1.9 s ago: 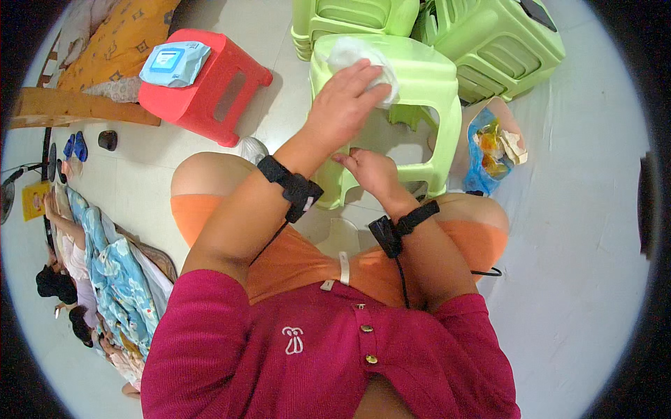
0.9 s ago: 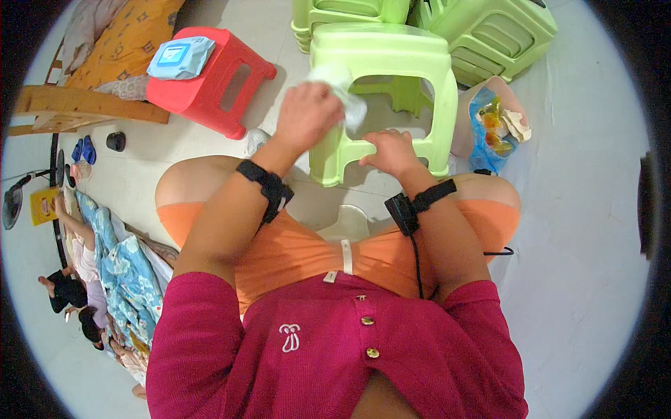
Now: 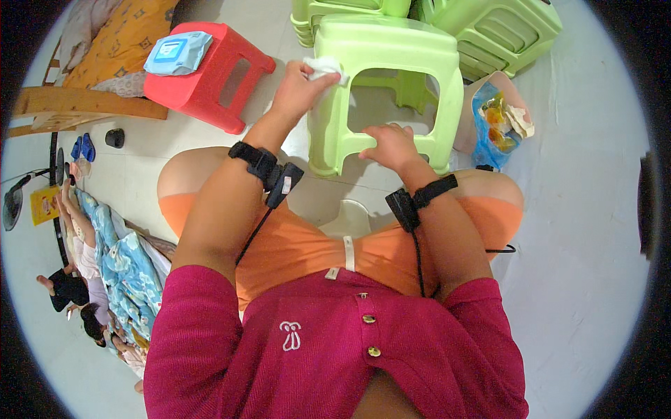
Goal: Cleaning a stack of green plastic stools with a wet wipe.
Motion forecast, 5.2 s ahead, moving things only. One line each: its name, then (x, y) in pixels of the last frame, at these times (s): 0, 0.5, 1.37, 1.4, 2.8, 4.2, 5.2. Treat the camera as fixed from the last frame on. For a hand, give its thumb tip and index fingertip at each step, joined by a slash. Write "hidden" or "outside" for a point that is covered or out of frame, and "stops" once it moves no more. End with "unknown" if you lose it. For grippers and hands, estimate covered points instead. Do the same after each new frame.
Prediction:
green plastic stool: (386, 86) (386, 85) (384, 86) (384, 86) (385, 91) (364, 83) (372, 79)
white wet wipe: (324, 69) (327, 110) (309, 159) (309, 159) (375, 138) (312, 109) (308, 17)
left hand: (339, 80)/(311, 72) (338, 116)/(308, 98) (311, 165)/(307, 155) (309, 163)/(306, 155) (368, 143)/(365, 132) (303, 100)/(301, 98) (328, 23)/(304, 16)
right hand: (363, 154)/(366, 133) (363, 154)/(365, 133) (361, 154)/(366, 132) (362, 154)/(366, 132) (438, 102)/(470, 95) (402, 114)/(429, 100) (396, 117)/(425, 93)

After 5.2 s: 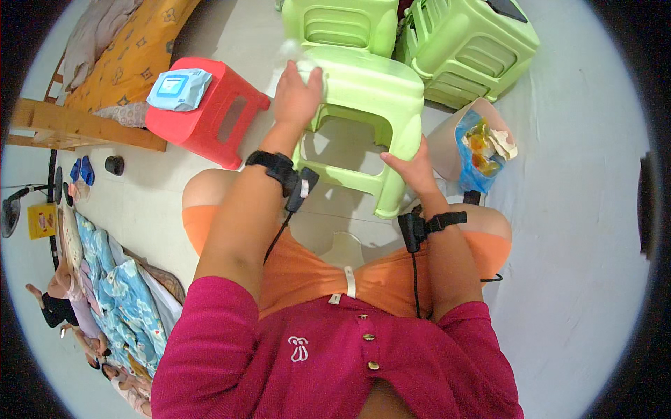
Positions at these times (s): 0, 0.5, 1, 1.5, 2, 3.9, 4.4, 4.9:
white wet wipe: (299, 60) (401, 83) (305, 72) (271, 97) (301, 131) (307, 137) stops
left hand: (317, 66)/(294, 58) (389, 111)/(396, 99) (322, 89)/(318, 70) (284, 121)/(281, 115) (314, 143)/(310, 122) (313, 159)/(308, 148) stops
right hand: (382, 153)/(409, 127) (382, 154)/(413, 130) (382, 155)/(415, 131) (372, 146)/(381, 135) unknown

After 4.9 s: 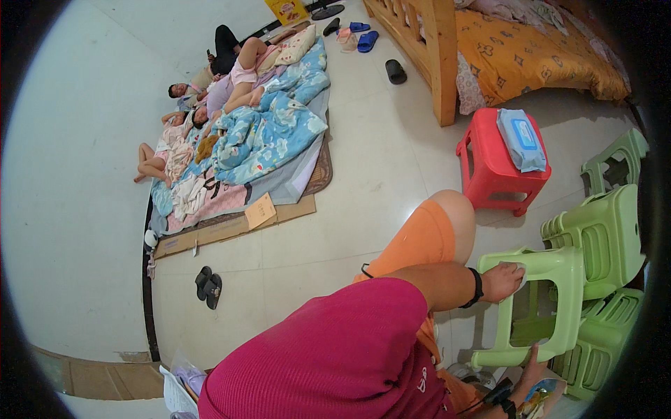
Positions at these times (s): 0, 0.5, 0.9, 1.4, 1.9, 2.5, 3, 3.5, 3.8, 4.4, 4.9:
white wet wipe: (520, 275) (516, 271) stops

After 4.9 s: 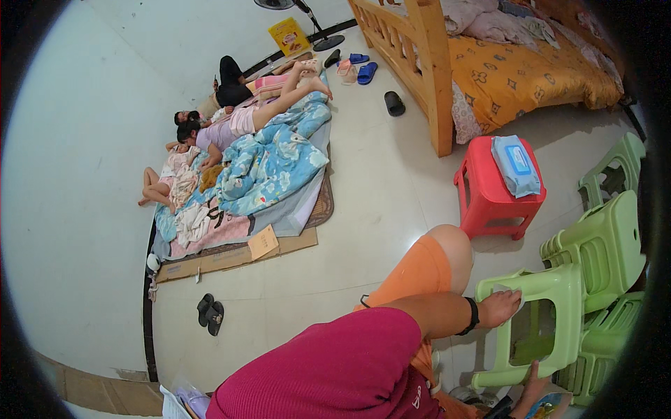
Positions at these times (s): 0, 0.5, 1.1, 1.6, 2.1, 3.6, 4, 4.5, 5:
white wet wipe: (510, 292) (511, 294) (508, 292) (507, 290) (510, 292) hidden (516, 316) (537, 246) (564, 346)
left hand: (503, 309)/(513, 297) (505, 310)/(513, 300) (506, 309)/(512, 299) (509, 307)/(514, 297) (507, 308)/(514, 298) (479, 307)/(480, 304) (504, 310)/(508, 301) (535, 260)/(546, 253) (537, 362)/(552, 358)

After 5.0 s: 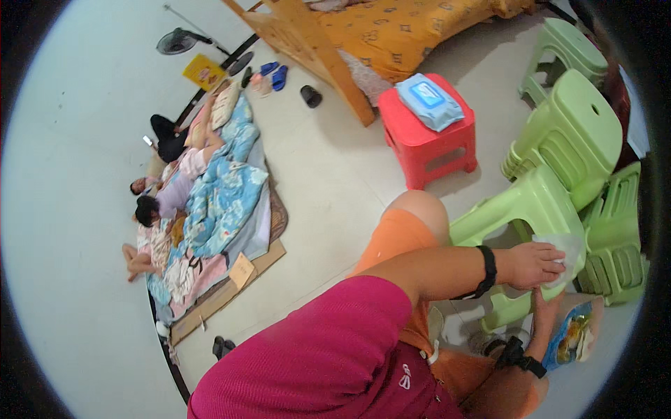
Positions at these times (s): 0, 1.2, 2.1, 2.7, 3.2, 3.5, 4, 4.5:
green plastic stool: (524, 239) (515, 236) (515, 227) (522, 234) (521, 233) (522, 235) (523, 240) (524, 245)
white wet wipe: (561, 253) (538, 213) (560, 239) (538, 161) (538, 161) (542, 204) (496, 168) (504, 170)
left hand: (537, 281)/(553, 271) (528, 271)/(548, 239) (539, 285)/(558, 254) (544, 205)/(550, 177) (538, 196)/(544, 165) (537, 253)/(546, 213) (507, 201)/(500, 169) (507, 203)/(509, 174)
right hand: (537, 282)/(559, 272) (534, 278)/(557, 272) (526, 273)/(564, 264) (517, 267)/(566, 260) (517, 267)/(565, 260) (519, 267)/(567, 263) (523, 270)/(569, 266) (526, 277)/(567, 276)

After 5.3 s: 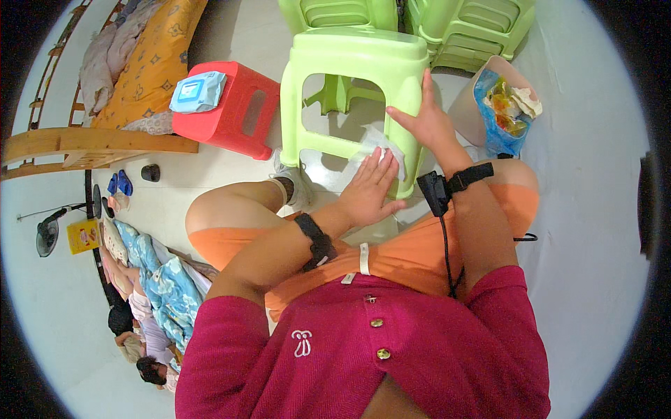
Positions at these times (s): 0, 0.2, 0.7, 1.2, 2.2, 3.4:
green plastic stool: (353, 101) (356, 101) (357, 100) (362, 103) (367, 101) (370, 86)
white wet wipe: (377, 152) (359, 139) (363, 144) (373, 68) (391, 86) (330, 93)
left hand: (397, 197)/(389, 153) (367, 177)/(365, 140) (379, 194)/(371, 151) (398, 109)/(380, 77) (384, 87)/(387, 77) (332, 96)/(321, 81)
right hand: (389, 106)/(433, 66) (392, 110)/(434, 73) (392, 104)/(433, 68) (394, 92)/(425, 67) (408, 95)/(433, 72) (340, 110)/(339, 97)

